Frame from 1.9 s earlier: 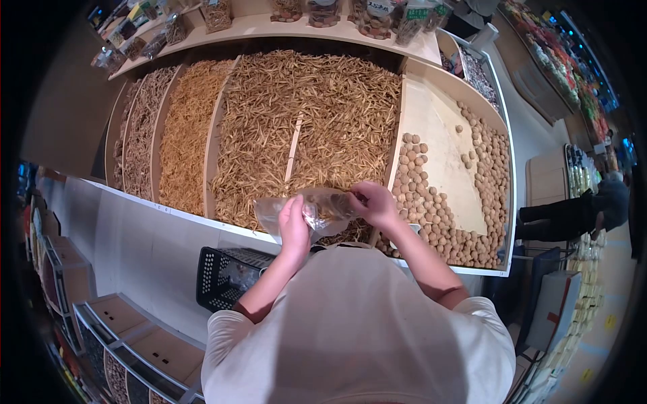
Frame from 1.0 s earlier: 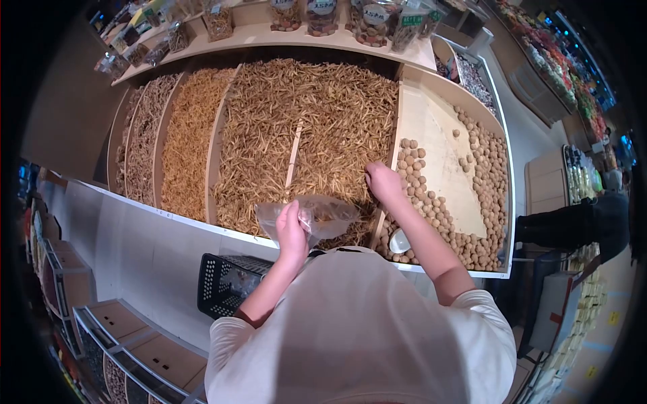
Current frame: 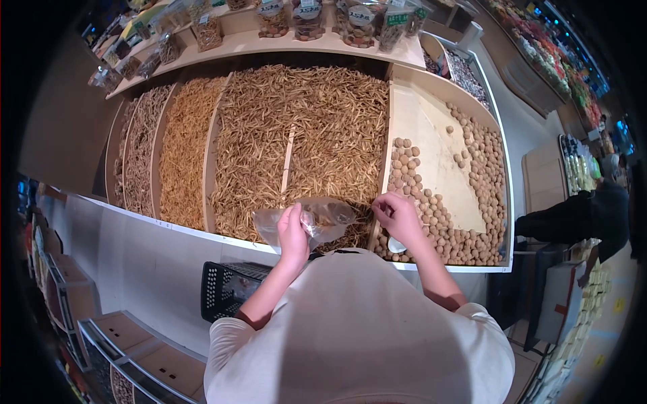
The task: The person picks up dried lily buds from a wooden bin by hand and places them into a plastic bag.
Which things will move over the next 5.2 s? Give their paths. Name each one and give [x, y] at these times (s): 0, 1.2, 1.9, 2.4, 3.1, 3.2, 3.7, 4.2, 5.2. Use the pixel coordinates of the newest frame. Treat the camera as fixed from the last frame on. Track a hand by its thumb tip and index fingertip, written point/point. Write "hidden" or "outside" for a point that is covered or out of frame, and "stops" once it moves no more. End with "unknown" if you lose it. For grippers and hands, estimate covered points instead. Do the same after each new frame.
dried lily bud: hidden hidden [363, 207] [329, 215] hidden hidden hidden hidden hidden
dried lily bud: hidden hidden hidden hidden hidden hidden [372, 190] [353, 212] hidden
right hand: [379, 207]/[380, 205] [353, 168]/[357, 170] [366, 210]/[367, 209] [335, 219]/[331, 210] [367, 181]/[368, 182] [366, 181]/[368, 183] [380, 193]/[382, 192] [365, 215]/[366, 210] [339, 180]/[341, 179]

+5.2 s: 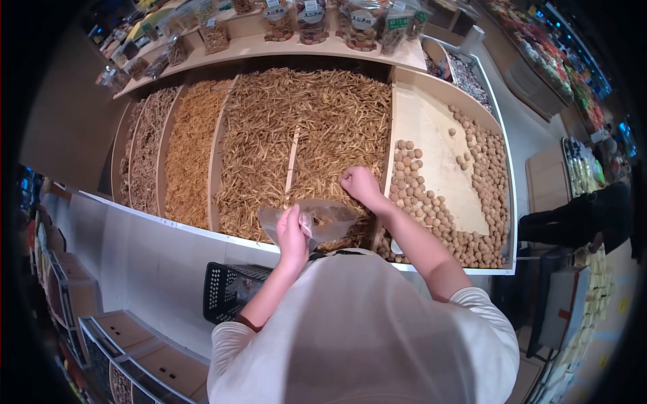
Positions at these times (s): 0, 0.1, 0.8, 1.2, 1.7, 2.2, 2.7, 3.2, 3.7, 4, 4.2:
dried lily bud: hidden hidden [362, 191] [329, 215] hidden hidden hidden hidden hidden hidden hidden
dried lily bud: hidden hidden hidden hidden hidden hidden [363, 189] [343, 194] hidden hidden hidden
right hand: [342, 181]/[345, 179] [343, 180]/[345, 179] [366, 190]/[367, 193] [335, 217]/[337, 217] [346, 191]/[348, 190] [342, 184]/[345, 185] [361, 193]/[365, 193] [345, 201]/[346, 195] [353, 161]/[356, 156] [349, 153]/[350, 151] [355, 154]/[357, 152]

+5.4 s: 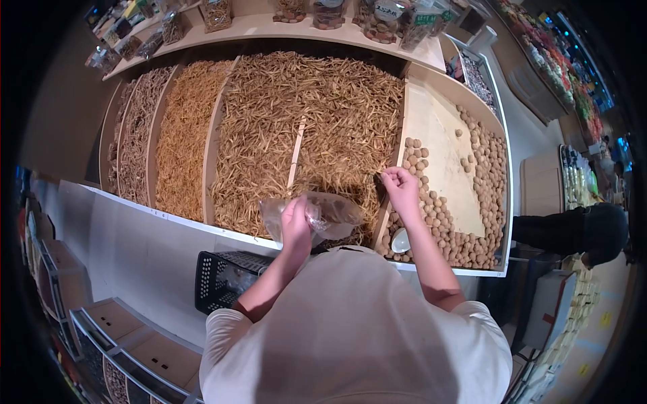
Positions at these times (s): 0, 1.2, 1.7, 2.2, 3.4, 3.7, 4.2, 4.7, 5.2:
dried lily bud: hidden hidden hidden [379, 169] [347, 211] hidden hidden hidden hidden
dried lily bud: hidden hidden hidden hidden hidden hidden hidden [380, 173] [355, 196]
right hand: [383, 175]/[383, 174] [373, 178]/[376, 172] [358, 157]/[359, 154] [383, 173]/[386, 171] [352, 217]/[351, 207] [375, 184]/[378, 176] [358, 157]/[361, 156] [385, 172]/[384, 173] [359, 201]/[361, 197]

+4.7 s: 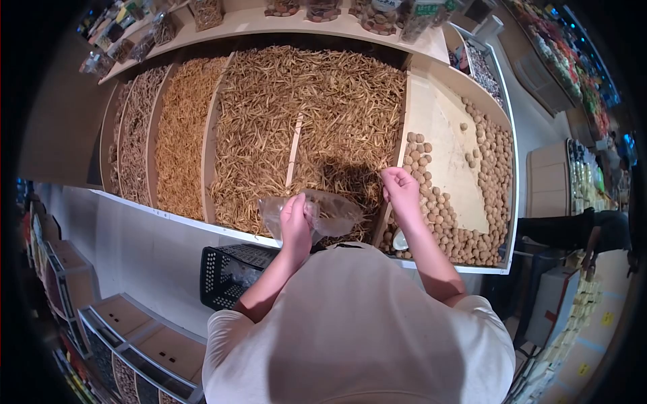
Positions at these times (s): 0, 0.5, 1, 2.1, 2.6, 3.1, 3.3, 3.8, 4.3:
dried lily bud: [379, 173] [353, 197] hidden hidden hidden hidden hidden hidden hidden
dried lily bud: hidden hidden [365, 160] [371, 202] hidden hidden hidden hidden hidden
dried lily bud: hidden hidden hidden hidden hidden hidden [343, 158] [373, 172] hidden
right hand: [384, 172]/[383, 173] [357, 202]/[359, 197] [368, 162]/[370, 159] [386, 207]/[387, 204] [361, 197]/[365, 193] [343, 163]/[344, 161] [347, 162]/[348, 163] [380, 179]/[380, 174] [376, 184]/[377, 179]

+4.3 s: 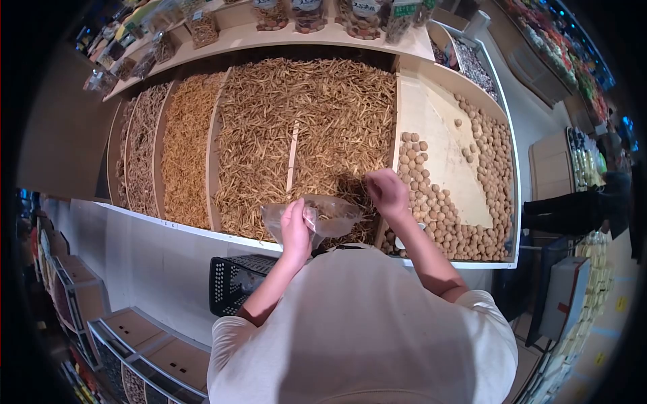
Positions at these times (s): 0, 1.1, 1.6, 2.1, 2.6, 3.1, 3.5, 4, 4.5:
dried lily bud: hidden [357, 183] [337, 211] hidden hidden hidden hidden hidden hidden
dried lily bud: hidden hidden hidden hidden hidden [358, 197] [329, 221] hidden hidden
right hand: [370, 181]/[370, 176] [366, 190]/[367, 187] [346, 213]/[347, 210] [353, 193]/[355, 188] [341, 194]/[345, 191] [361, 199]/[364, 197] [339, 227]/[338, 218] [371, 184]/[372, 180] [368, 185]/[370, 186]

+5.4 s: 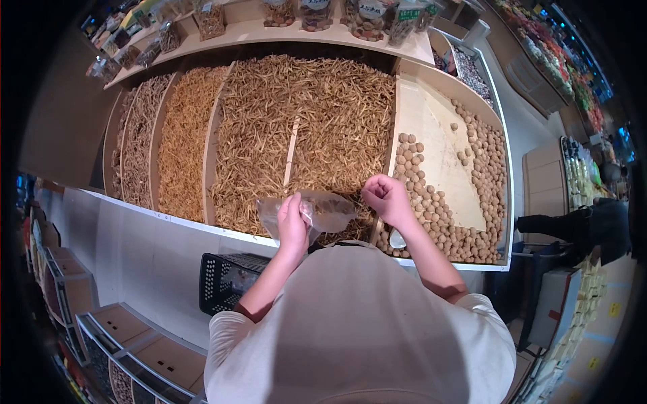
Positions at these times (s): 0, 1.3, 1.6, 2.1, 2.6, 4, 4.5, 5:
dried lily bud: hidden hidden [360, 171] [337, 213] hidden hidden hidden hidden
left hand: [295, 195]/[303, 198] [291, 196]/[296, 201] [289, 196]/[296, 199] [300, 198]/[305, 206] [300, 201]/[304, 212] [301, 199]/[306, 208] [304, 200]/[309, 210] [294, 203]/[303, 206]
right hand: [363, 194]/[366, 194] [343, 175]/[350, 176] [363, 173]/[369, 177] [343, 215]/[347, 214] [364, 192]/[365, 190] [325, 212]/[325, 209] [364, 186]/[367, 180] [360, 192]/[360, 192]

